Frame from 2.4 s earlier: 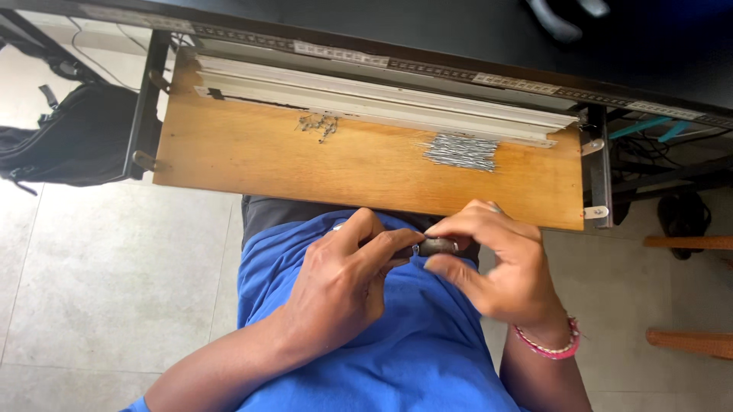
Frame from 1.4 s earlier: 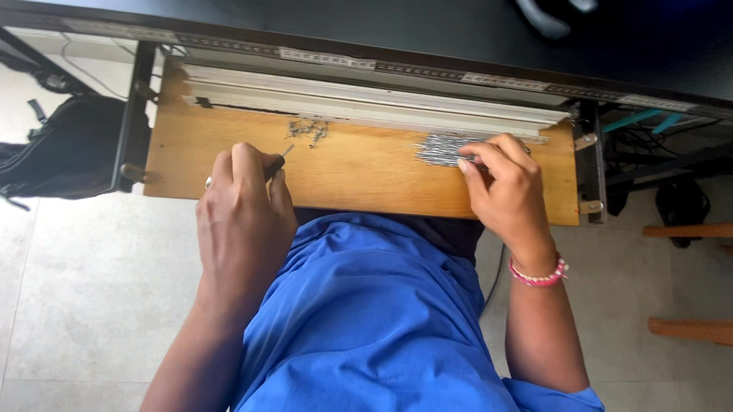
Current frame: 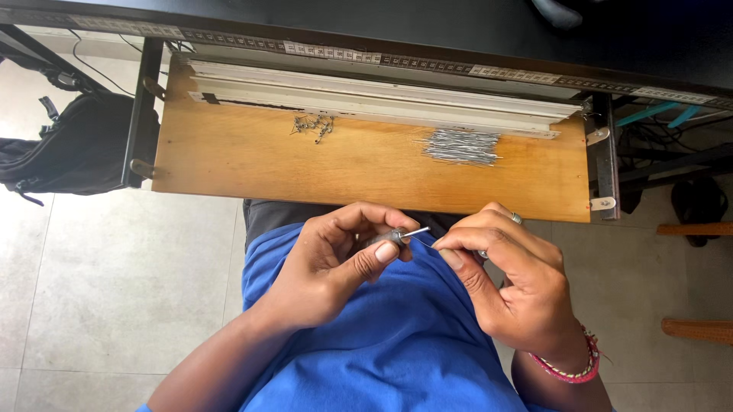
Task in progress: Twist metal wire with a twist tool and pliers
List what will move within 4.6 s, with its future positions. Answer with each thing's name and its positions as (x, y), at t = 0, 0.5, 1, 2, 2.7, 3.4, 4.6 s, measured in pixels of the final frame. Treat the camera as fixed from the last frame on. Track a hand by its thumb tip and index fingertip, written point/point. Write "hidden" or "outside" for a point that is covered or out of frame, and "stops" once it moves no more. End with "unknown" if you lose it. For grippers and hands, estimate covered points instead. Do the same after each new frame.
dark-handled tool with thin metal pin: (393, 238) (395, 249) (395, 237) (398, 247) (394, 249) (288, 173) (403, 241)
grey cylindrical twist tool: (482, 253) (434, 234) (427, 231) (428, 243) (424, 245) hidden (490, 249)
thin metal wire piece: (426, 244) (421, 277) (417, 274) (408, 229) (408, 243) (284, 137) (284, 137)
left hand: (396, 250)/(411, 228) (407, 261)/(413, 246) (398, 241)/(406, 223) (381, 249)/(401, 237) (371, 256)/(391, 255) (298, 185)/(287, 173) (400, 247)/(418, 238)
right hand: (445, 248)/(440, 246) (440, 248)/(440, 239) (428, 235)/(440, 223) (440, 230)/(445, 255) (434, 239)/(441, 265) (468, 148)/(469, 152) (440, 251)/(460, 244)

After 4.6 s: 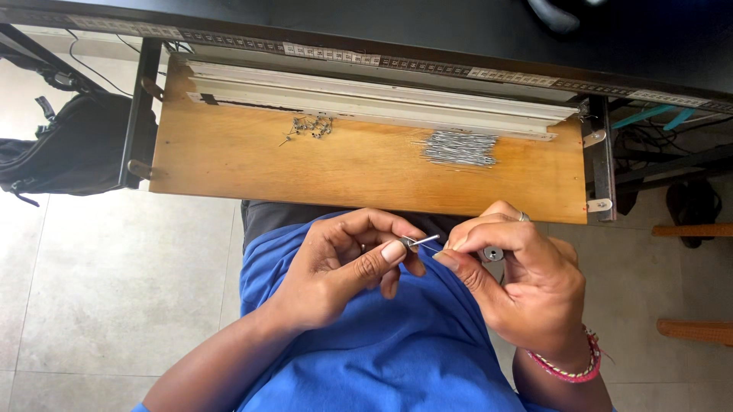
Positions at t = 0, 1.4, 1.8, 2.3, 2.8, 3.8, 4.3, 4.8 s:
dark-handled tool with thin metal pin: (404, 244) (390, 240) (398, 242) (399, 252) (404, 257) (350, 215) (325, 196) (405, 248)
grey cylindrical twist tool: (491, 252) (449, 233) (429, 236) (434, 246) (435, 251) (485, 185) (483, 211) (481, 246)
thin metal wire piece: (428, 247) (403, 246) (421, 275) (416, 280) (418, 253) hidden hidden hidden
left hand: (401, 250)/(419, 240) (401, 250)/(406, 240) (396, 247)/(413, 222) (390, 252)/(411, 237) (391, 258)/(422, 239) (305, 203)/(312, 189) (340, 203)/(323, 196) (405, 256)/(420, 242)
right hand: (441, 254)/(461, 246) (461, 242)/(474, 242) (434, 237)/(440, 227) (426, 259)/(437, 240) (449, 238)/(453, 270) (464, 194)/(462, 182) (472, 147)/(471, 154) (444, 249)/(443, 253)

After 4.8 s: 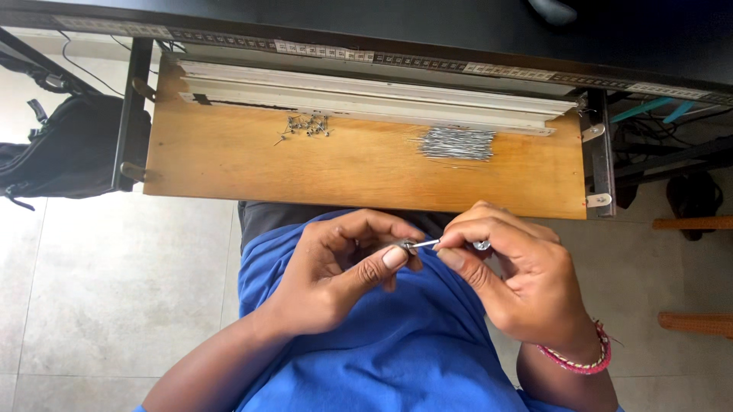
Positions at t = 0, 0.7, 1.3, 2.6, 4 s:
dark-handled tool with thin metal pin: (404, 246) (388, 243) (398, 240) (408, 255) (344, 204)
grey cylindrical twist tool: (481, 244) (452, 234) (428, 231) (439, 250) hidden
thin metal wire piece: (429, 250) (423, 266) (419, 274) (422, 253) hidden
left hand: (404, 255)/(419, 240) (405, 254)/(410, 242) (393, 242)/(413, 220) (391, 256)/(427, 239) (353, 213)/(351, 196)
right hand: (443, 247)/(443, 251) (460, 242)/(447, 233) (434, 233)/(439, 221) (452, 230)/(461, 268) (464, 147)/(464, 151)

